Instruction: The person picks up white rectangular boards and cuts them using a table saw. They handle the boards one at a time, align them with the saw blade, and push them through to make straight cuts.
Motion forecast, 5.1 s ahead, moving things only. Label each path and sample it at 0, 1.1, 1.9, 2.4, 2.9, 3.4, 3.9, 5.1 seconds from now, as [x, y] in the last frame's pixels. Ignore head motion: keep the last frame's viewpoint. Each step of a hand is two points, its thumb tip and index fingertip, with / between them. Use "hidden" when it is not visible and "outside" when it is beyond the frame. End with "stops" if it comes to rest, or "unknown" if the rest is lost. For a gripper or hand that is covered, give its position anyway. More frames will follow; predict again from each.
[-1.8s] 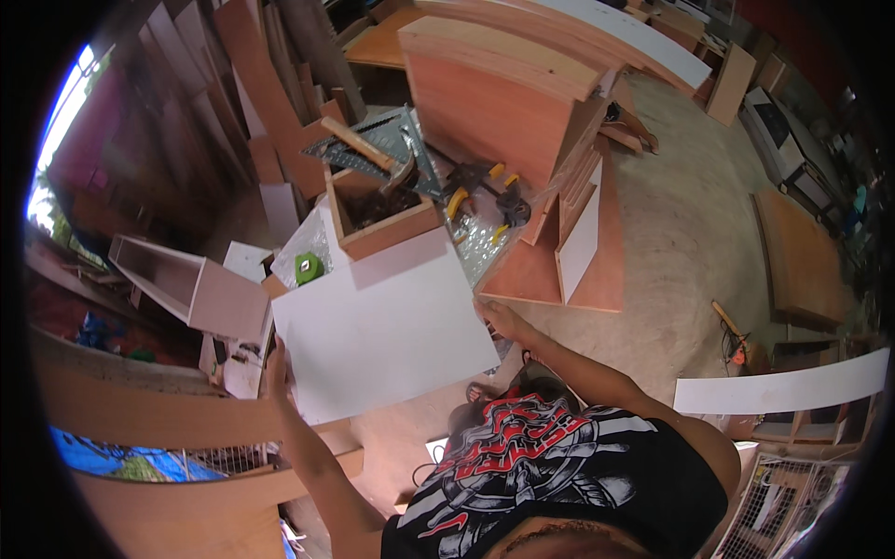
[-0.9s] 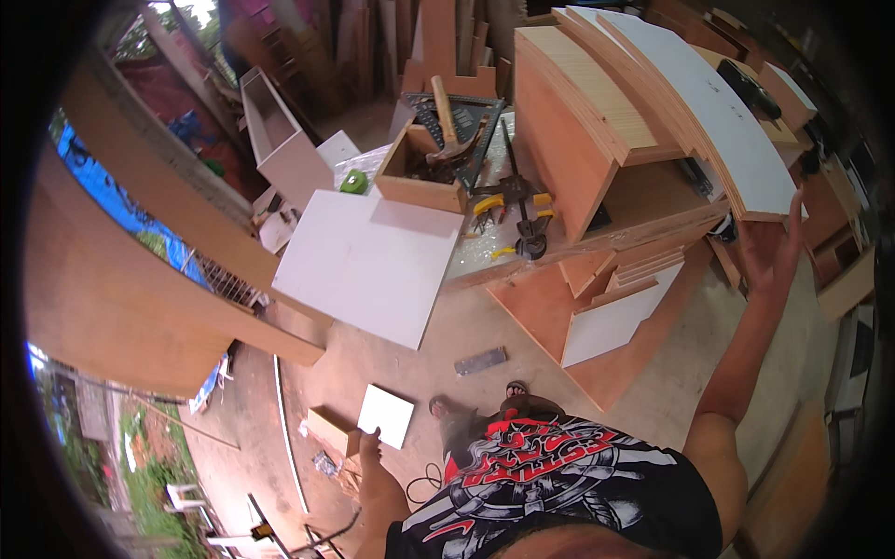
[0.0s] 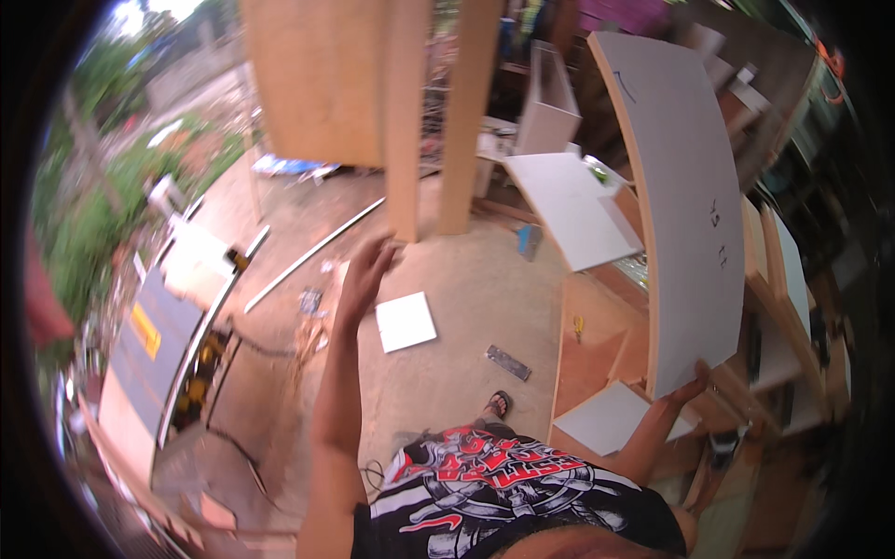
white board with handwritten marks: [685, 210] [233, 297] [172, 385] [184, 399] [190, 400] [193, 402] [194, 413] [185, 366]
silver table saw rip fence: [204, 240] [204, 240] [204, 240] [203, 245] [206, 242] [212, 240] [223, 250] [219, 244]
left hand: [392, 247]/[395, 236] [211, 337]/[212, 325] [185, 423]/[202, 414] [191, 430]/[209, 429] [196, 427]/[211, 429] [199, 430]/[215, 429] [198, 435]/[212, 434] [180, 402]/[196, 407]
right hand: [699, 365]/[692, 339] [300, 291]/[290, 299] [222, 343]/[224, 340] [215, 271]/[215, 259] [213, 263]/[203, 246] [217, 260]/[209, 241] [200, 304]/[213, 317] [220, 238]/[223, 258]

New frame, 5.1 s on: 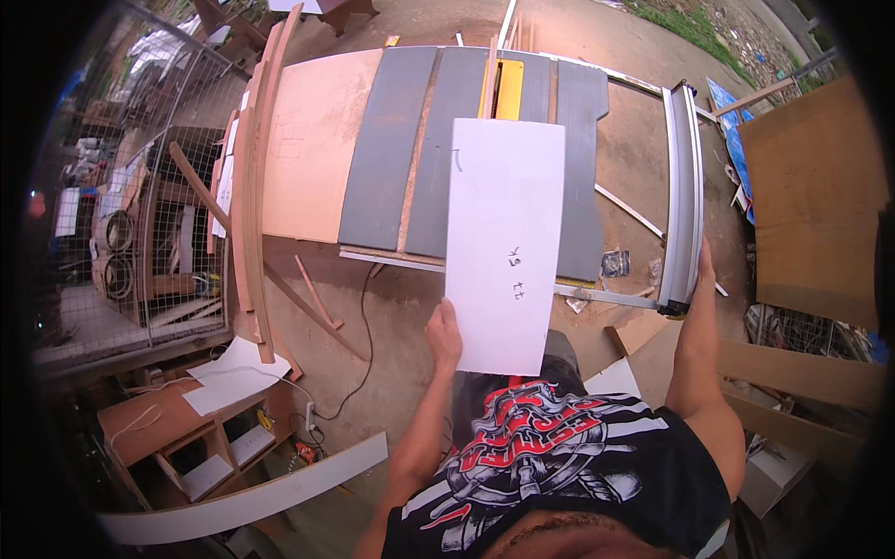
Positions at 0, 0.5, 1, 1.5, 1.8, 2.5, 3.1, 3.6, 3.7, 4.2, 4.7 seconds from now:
white board with handwritten marks: [503, 246] [544, 226] [540, 214] [547, 194] [548, 192] [546, 167] [546, 169] [537, 170] [542, 167] [539, 168] [532, 173]
silver table saw rip fence: [682, 196] [691, 201] [680, 195] [687, 202] [639, 186] [632, 183] [610, 173] [608, 179] stops
left hand: [447, 300]/[455, 309] [491, 261]/[482, 274] [482, 286]/[475, 294] [531, 304]/[500, 254] [529, 303]/[501, 248] [517, 277]/[491, 220] [514, 275]/[493, 219] [504, 274]/[488, 217] [506, 273]/[488, 216] [502, 275]/[485, 214] [497, 269]/[476, 207]
right hand: [699, 225]/[672, 231] [698, 229]/[679, 231] [695, 214]/[666, 220] [698, 216]/[670, 219] [644, 194]/[622, 196] [652, 186]/[623, 190] [624, 170]/[604, 168] [625, 155]/[603, 151] [625, 159]/[605, 159] [682, 280]/[683, 276] [529, 330]/[520, 319]

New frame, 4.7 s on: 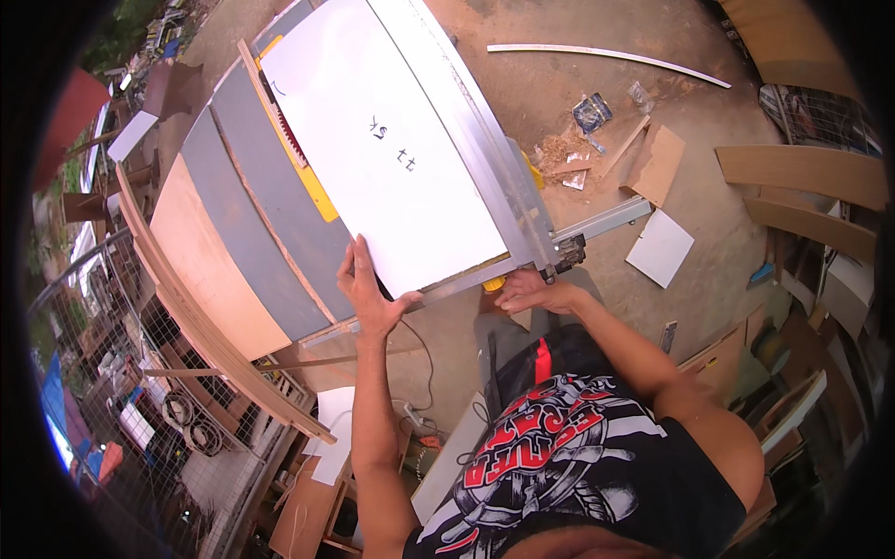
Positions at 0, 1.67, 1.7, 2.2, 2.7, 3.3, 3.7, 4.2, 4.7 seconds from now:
white board with handwritten marks: [382, 147] [361, 174] [360, 176] stops
left hand: [423, 287]/[355, 240] [401, 231]/[333, 213] stops
right hand: [509, 306]/[497, 292] [509, 278]/[508, 278] stops

